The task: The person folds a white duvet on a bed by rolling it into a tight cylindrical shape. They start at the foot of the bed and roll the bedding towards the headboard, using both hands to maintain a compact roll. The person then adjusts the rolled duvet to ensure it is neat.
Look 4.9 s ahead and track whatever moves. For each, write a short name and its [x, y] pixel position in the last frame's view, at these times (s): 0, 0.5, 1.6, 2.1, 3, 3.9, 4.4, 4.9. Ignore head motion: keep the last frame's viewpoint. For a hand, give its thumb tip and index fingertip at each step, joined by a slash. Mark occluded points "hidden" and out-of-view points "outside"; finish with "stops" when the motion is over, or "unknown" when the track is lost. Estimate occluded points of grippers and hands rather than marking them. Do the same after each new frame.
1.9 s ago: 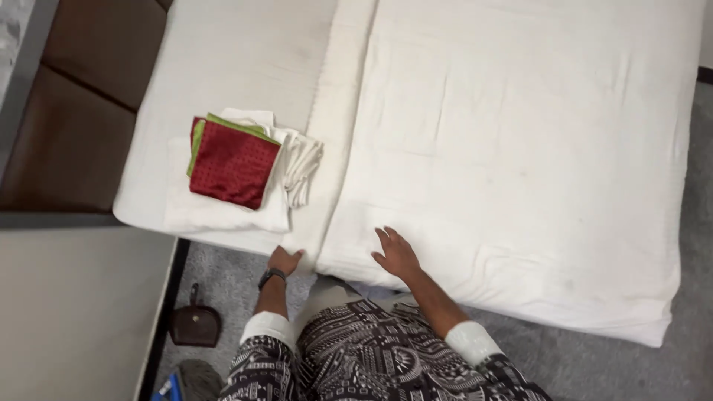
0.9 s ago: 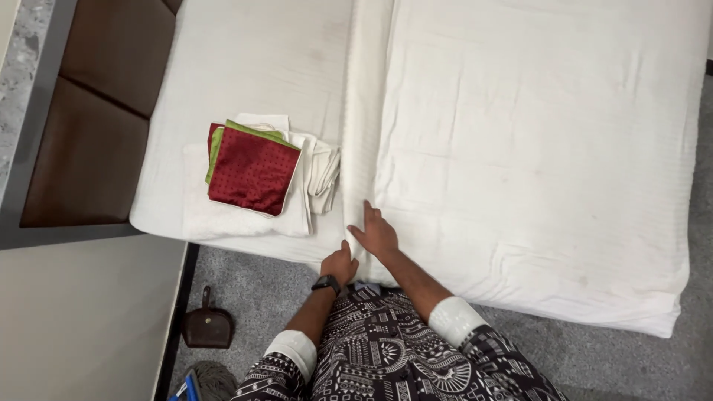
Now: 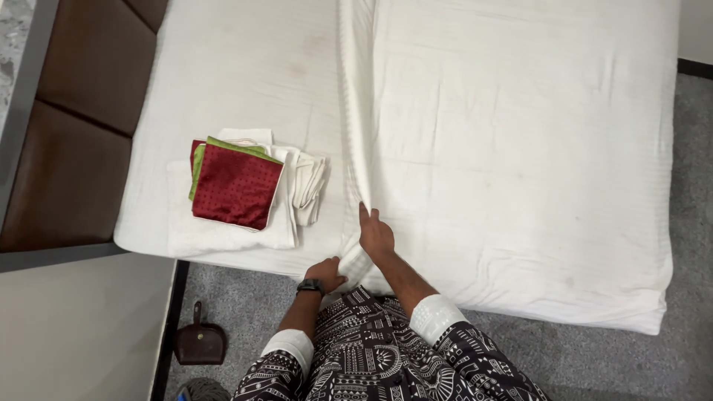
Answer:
white duvet: [468, 156] [467, 159] [480, 144] [484, 154] [481, 160] stops
left hand: [345, 278]/[336, 267] [355, 277]/[348, 275] [397, 190]/[395, 170] [364, 243]/[356, 234] [364, 270]/[354, 268] [357, 283]/[350, 273] [396, 278]/[386, 280] [390, 284]/[378, 286]
right hand: [369, 228]/[363, 205] [383, 225]/[377, 202] [387, 230]/[387, 212] [389, 232]/[387, 207] [397, 230]/[394, 204] [410, 221]/[410, 197] [430, 198]/[429, 176] [418, 210]/[415, 186]

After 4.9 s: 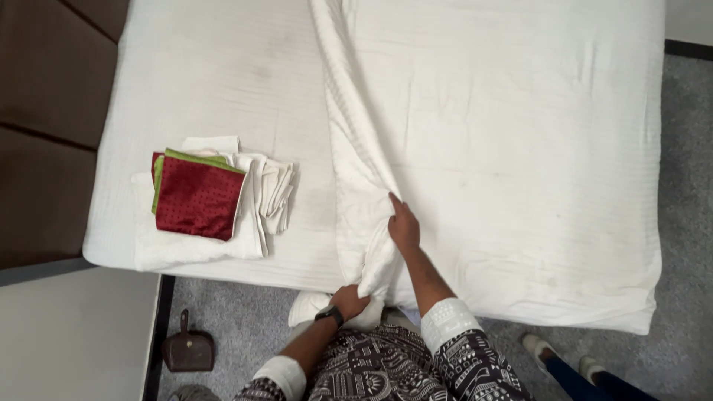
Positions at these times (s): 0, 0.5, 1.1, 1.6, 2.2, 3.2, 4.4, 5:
white duvet: [457, 162] [444, 162] [442, 158] [445, 164] [442, 178] [426, 171] [425, 121] [429, 100]
left hand: [371, 295]/[361, 296] [358, 297]/[348, 298] [384, 271]/[361, 251] [357, 273]/[341, 255] [340, 324]/[330, 308] [364, 301]/[349, 313] [339, 153]/[339, 133] [346, 109]/[349, 84]
right hand: [395, 217]/[391, 193] [377, 215]/[378, 192] [384, 215]/[380, 190] [384, 219]/[381, 195] [370, 238]/[379, 208] [375, 258]/[375, 232] [347, 183]/[342, 155] [350, 159]/[347, 137]

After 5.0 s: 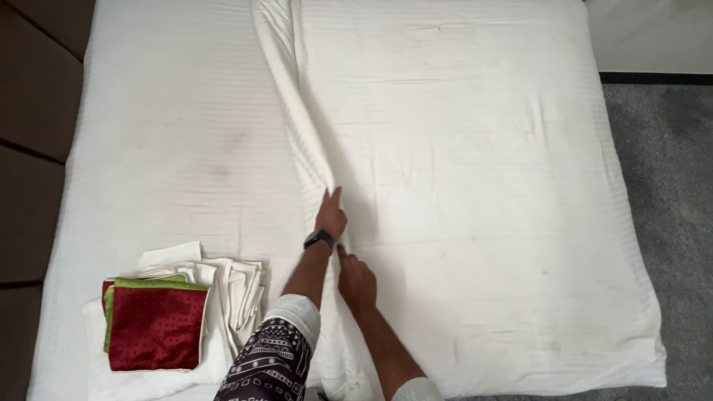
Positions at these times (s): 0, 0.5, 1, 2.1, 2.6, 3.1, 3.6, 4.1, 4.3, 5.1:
white duvet: [423, 200] [425, 197] [417, 210] [420, 253] [415, 263] [431, 268] [451, 272] [457, 266] [458, 274] [459, 285]
left hand: [337, 214]/[338, 188] [395, 209]/[395, 179] [372, 266]/[377, 239] [361, 371]/[354, 364] outside/[347, 384] outside outside/[402, 390] outside/[405, 371] [426, 367]/[413, 327] [410, 354]/[410, 326]
right hand: [346, 271]/[341, 247] [404, 263]/[396, 237] [392, 281]/[386, 256] [344, 339]/[335, 304] [357, 337]/[345, 313] [384, 329]/[371, 306] [426, 306]/[415, 285] [429, 319]/[419, 295] [430, 336]/[422, 313] [414, 397]/[412, 358]

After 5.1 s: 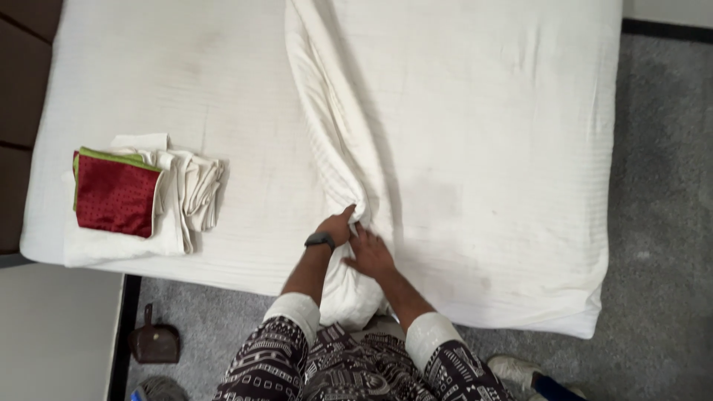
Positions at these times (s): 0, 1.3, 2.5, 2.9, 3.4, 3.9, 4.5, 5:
white duvet: [401, 173] [402, 179] [424, 172] [419, 170] [410, 176] [412, 198] [411, 185] [422, 198]
left hand: [347, 225]/[353, 205] [359, 272]/[351, 240] [403, 261]/[384, 250] [398, 272]/[382, 264] [372, 270]/[363, 268] [387, 308]/[382, 291] [425, 296]/[416, 275] [446, 291]/[426, 268]
right hand: [344, 260]/[349, 230] [378, 247]/[369, 228] [396, 241]/[418, 212] [386, 240]/[415, 214] [376, 244]/[398, 223] [381, 270]/[390, 242] [426, 239]/[420, 224] [433, 268]/[452, 239]

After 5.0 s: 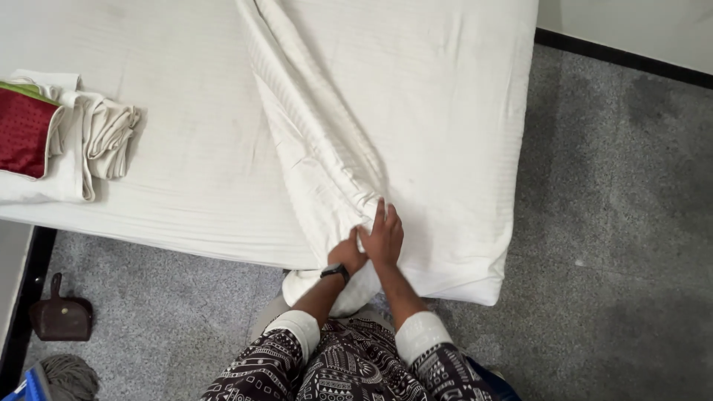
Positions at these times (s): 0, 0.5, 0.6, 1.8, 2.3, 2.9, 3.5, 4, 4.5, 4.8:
left hand: [370, 252]/[356, 230] [351, 266]/[343, 237] [348, 265]/[344, 236] [388, 239]/[377, 238] [388, 257]/[377, 239] [382, 251]/[373, 226] [371, 273]/[356, 258] [401, 222]/[389, 226] [371, 270]/[354, 265] [390, 242]/[382, 258]
right hand: [361, 228]/[381, 199] [369, 227]/[368, 205] [362, 226]/[366, 203] [391, 210]/[384, 192] [376, 229]/[399, 200] [380, 242]/[402, 215] [378, 247]/[371, 223] [404, 190]/[395, 177] [377, 237]/[398, 201] [390, 208]/[383, 189]

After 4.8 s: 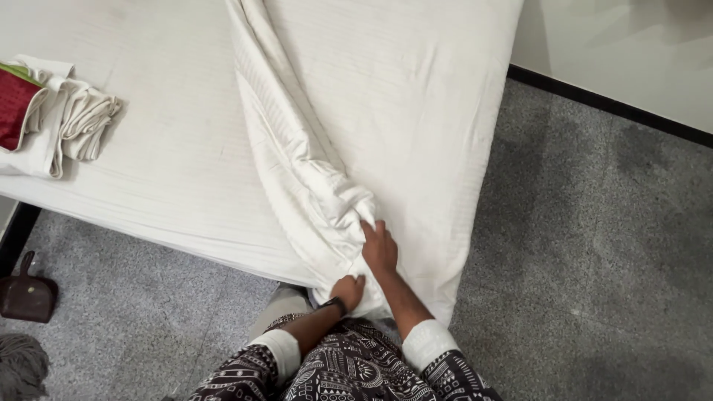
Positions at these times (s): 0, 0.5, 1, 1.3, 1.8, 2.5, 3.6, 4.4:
white duvet: [340, 178] [335, 174] [322, 181] [314, 174] [317, 174] [317, 179] [306, 177] [305, 179]
left hand: [367, 276]/[358, 292] [366, 289]/[360, 297] [323, 260]/[341, 235] [325, 264]/[352, 239] [334, 276]/[338, 260] [336, 280]/[349, 245] [321, 281]/[334, 245] [326, 280]/[326, 266]
right hand: [368, 241]/[363, 222] [371, 247]/[372, 216] [363, 259]/[365, 240] [347, 262]/[353, 264] [343, 267]/[361, 248] [351, 255]/[349, 256] [337, 277]/[336, 266] [334, 283]/[336, 266]

